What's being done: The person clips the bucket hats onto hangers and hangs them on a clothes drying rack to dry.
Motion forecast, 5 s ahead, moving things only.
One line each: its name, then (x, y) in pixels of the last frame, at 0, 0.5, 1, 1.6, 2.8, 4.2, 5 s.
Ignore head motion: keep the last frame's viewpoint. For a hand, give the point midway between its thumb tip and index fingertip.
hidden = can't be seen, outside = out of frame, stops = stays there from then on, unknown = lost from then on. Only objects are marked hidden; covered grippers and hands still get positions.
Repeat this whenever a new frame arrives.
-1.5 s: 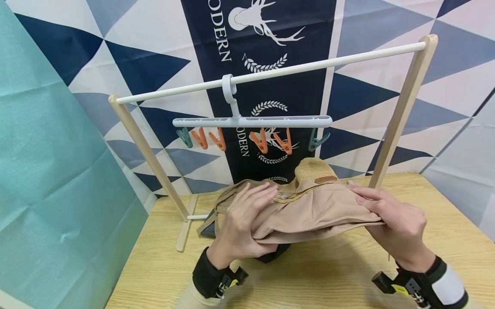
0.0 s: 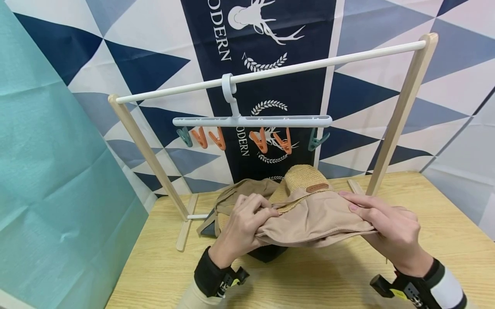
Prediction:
tan bucket hat with woven crown: (311, 212) (303, 209) (301, 201) (298, 192) (300, 194) (312, 204) (345, 211)
left hand: (288, 221) (275, 207) (262, 198) (250, 191) (255, 195) (248, 199) (276, 229)
right hand: (354, 214) (352, 211) (348, 203) (360, 200) (349, 203) (369, 209) (393, 199)

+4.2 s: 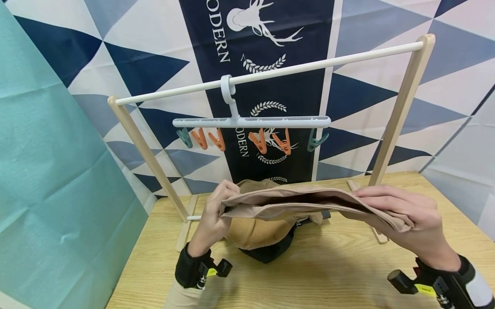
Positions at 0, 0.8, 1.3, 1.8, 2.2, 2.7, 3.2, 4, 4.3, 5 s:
tan bucket hat with woven crown: (311, 204) (343, 212) (355, 229) (350, 241) (345, 252) (344, 254) (326, 245) (307, 222) (306, 225) (299, 227)
left hand: (247, 200) (276, 230) (266, 199) (283, 203) (293, 213) (300, 224) (288, 213) (273, 193) (278, 193) (261, 195)
right hand: (367, 209) (391, 199) (401, 204) unknown

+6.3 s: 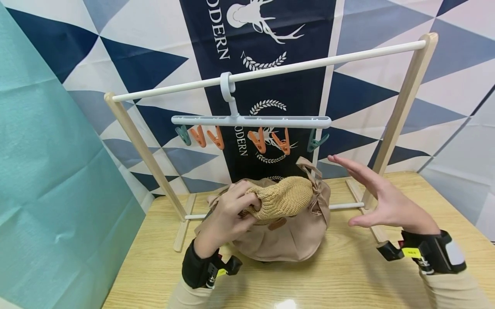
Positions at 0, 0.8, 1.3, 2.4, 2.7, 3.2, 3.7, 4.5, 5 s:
tan bucket hat with woven crown: (282, 217) (294, 227) (301, 234) (302, 236) (303, 235) (304, 232) (304, 231) (297, 227) (296, 226)
left hand: (262, 209) (278, 221) (280, 223) (289, 221) (289, 222) (284, 216) (282, 213) (272, 197) (274, 201)
right hand: (348, 190) (322, 209) (323, 224) (333, 218) (333, 218) (338, 211) (338, 210) (333, 213) (324, 210)

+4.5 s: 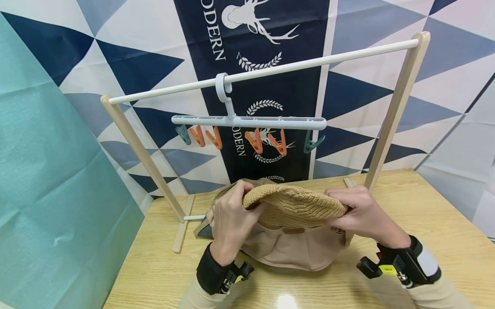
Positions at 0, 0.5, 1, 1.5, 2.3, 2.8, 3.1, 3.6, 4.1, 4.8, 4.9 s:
left hand: (269, 196) (271, 200) (275, 203) (282, 207) (270, 198) stops
right hand: (330, 211) (321, 208) (323, 207) (332, 193) (330, 195) (324, 196) (327, 187) (339, 156) (340, 131) (324, 132) (321, 132)

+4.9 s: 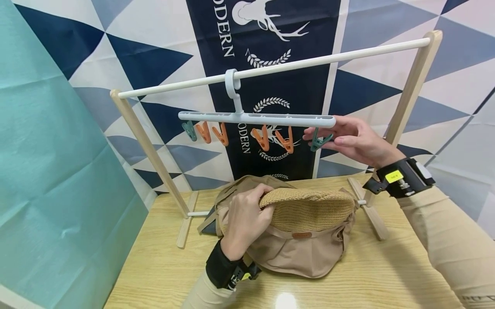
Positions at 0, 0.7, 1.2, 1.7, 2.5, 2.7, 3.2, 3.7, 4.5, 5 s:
light blue hanger with clips: (254, 119) (255, 119) (255, 119) (252, 120) (246, 125) (242, 125) (241, 127) (239, 129) (238, 130) (234, 131)
right hand: (330, 130) (325, 131) (328, 134) (325, 138) (313, 159) (309, 164) (303, 167) (297, 171) (294, 175) (291, 180)

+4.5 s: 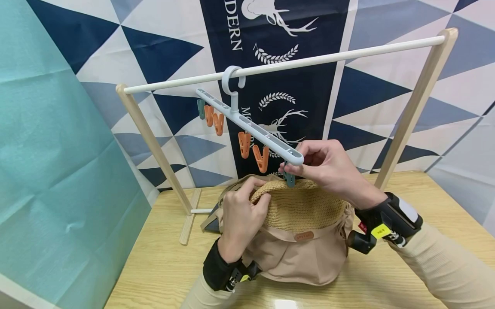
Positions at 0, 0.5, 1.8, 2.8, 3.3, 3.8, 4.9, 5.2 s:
tan bucket hat with woven crown: (300, 232) (297, 230) (296, 224) (293, 227) (293, 228) (294, 223) stops
left hand: (274, 189) (274, 190) (286, 181) (284, 182) (284, 182) (284, 177) (289, 177) (288, 179)

